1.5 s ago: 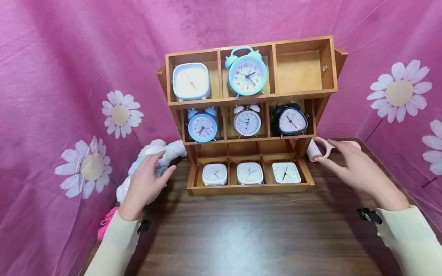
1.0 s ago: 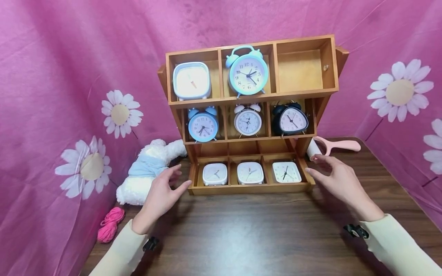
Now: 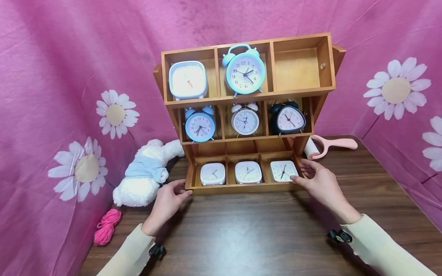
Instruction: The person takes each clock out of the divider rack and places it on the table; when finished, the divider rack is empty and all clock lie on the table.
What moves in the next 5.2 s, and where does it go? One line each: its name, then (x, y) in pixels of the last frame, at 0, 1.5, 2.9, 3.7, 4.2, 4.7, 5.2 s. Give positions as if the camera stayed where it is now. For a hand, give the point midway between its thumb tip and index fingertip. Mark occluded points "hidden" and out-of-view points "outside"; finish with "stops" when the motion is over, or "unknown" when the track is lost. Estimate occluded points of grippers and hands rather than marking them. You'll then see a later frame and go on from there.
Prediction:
white square clock: (284, 171) (280, 170) (279, 169) (283, 164) (289, 164) (297, 167) (311, 169)
right hand: (302, 170) (289, 170) (283, 170) (289, 162) (295, 162) (303, 165) (317, 167)

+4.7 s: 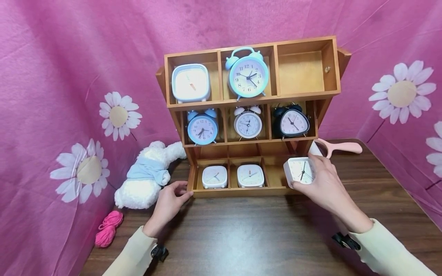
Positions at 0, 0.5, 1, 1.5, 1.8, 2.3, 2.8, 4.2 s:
white square clock: (300, 172) (315, 173) (330, 174) (333, 175) (330, 176) stops
right hand: (306, 169) (321, 171) (338, 171) (342, 172) (339, 173) (337, 174) (337, 175) (340, 173)

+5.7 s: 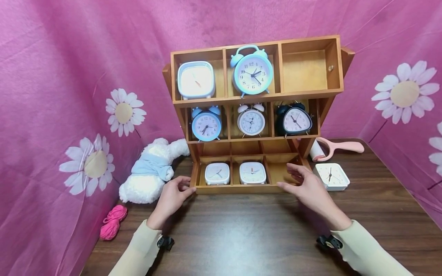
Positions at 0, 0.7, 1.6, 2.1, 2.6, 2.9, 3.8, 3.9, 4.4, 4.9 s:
white rounded clock: (253, 172) (253, 172) (250, 172) (249, 172) (248, 172) (247, 172) (248, 166) (250, 167) (260, 170) (275, 169)
right hand: (289, 174) (266, 174) (258, 172) (255, 170) (252, 171) (251, 171) (255, 165) (257, 165) (268, 168) (283, 167)

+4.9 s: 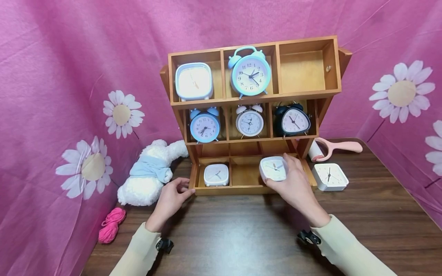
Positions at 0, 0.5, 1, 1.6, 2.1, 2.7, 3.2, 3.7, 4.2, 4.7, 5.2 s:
white rounded clock: (274, 169) (294, 169) (322, 170) (352, 166) (363, 166) (362, 172) stops
right hand: (282, 167) (304, 168) (333, 167) (364, 163) (376, 163) (375, 168) (374, 169) (376, 166) (371, 166) (361, 170) (351, 172)

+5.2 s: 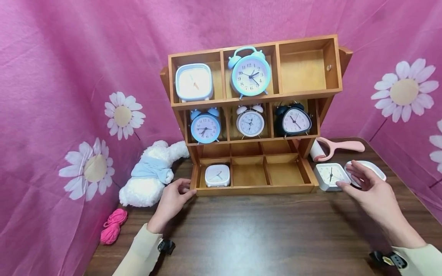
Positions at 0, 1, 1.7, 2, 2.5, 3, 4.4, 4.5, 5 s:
right hand: (353, 172) (316, 176) (298, 177) (290, 177) (275, 177) (256, 178) (220, 176) (219, 176) (217, 176)

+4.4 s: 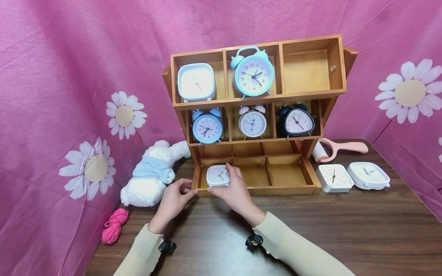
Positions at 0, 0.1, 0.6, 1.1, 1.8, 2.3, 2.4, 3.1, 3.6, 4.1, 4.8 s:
white rounded clock: (218, 176) (218, 176) (215, 175) (214, 175) (212, 175) (212, 173) (212, 173) (213, 172) (211, 172) (213, 180) (210, 186)
right hand: (222, 177) (221, 177) (218, 177) (218, 175) (215, 175) (214, 174) (214, 174) (215, 172) (214, 172) (217, 180) (214, 186)

